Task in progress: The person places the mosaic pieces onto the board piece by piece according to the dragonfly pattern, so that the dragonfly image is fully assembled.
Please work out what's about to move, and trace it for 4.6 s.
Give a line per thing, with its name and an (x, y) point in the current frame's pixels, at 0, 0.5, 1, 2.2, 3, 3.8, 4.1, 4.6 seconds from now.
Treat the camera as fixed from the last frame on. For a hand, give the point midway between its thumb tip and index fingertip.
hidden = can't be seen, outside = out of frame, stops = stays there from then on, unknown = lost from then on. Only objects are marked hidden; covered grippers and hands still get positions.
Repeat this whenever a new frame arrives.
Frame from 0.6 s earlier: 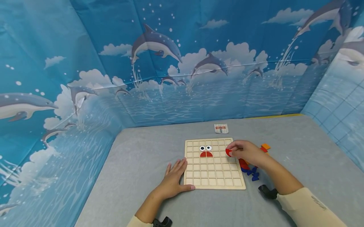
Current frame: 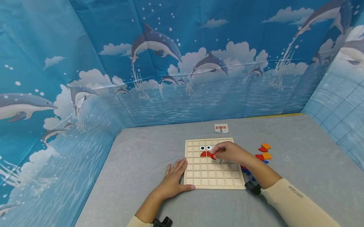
red quarter-circle tile: (213, 156) (206, 158) stops
right hand: (218, 155) (213, 156) (212, 158) (210, 161) (219, 150) (244, 158) (246, 161) (247, 163)

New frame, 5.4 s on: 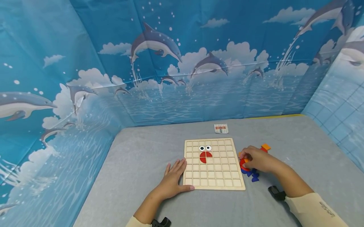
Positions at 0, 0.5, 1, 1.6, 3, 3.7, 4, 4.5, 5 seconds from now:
red quarter-circle tile: (242, 162) (242, 161) (241, 156) (238, 154) (210, 158) stops
right hand: (247, 164) (247, 164) (245, 158) (242, 153) (218, 157) (215, 160) (215, 160) (216, 158) (226, 148)

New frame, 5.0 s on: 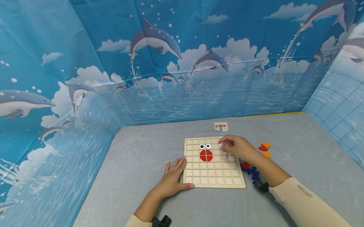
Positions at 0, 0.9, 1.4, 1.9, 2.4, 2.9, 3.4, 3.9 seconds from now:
orange square tile: (243, 153) (243, 153) (242, 154) (242, 154) (241, 152) (231, 149) (222, 152) (218, 152)
right hand: (226, 146) (245, 149) (248, 154) (249, 156) (247, 153) (237, 150) (229, 152) (224, 153)

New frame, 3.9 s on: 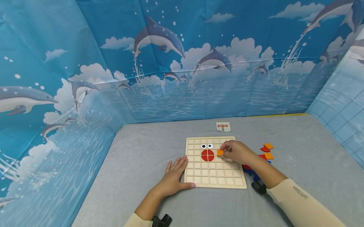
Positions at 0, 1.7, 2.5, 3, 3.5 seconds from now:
right hand: (226, 154) (224, 153) (233, 146) (248, 151) (254, 160)

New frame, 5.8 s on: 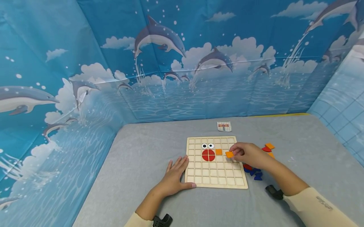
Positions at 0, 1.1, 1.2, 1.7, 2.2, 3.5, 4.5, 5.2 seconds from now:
orange square tile: (230, 154) (220, 158) stops
right hand: (236, 156) (227, 159) (227, 159) (226, 158) (232, 152) (251, 164) (251, 169) (252, 167)

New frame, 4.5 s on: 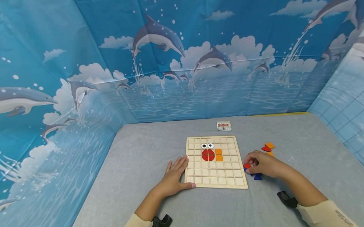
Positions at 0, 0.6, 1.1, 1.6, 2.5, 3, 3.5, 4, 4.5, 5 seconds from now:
red quarter-circle tile: (247, 166) (249, 164) (250, 161) (250, 153) (239, 154) (230, 150) (226, 151) stops
right hand: (251, 169) (252, 167) (253, 164) (252, 156) (243, 154) (236, 150) (233, 151) stops

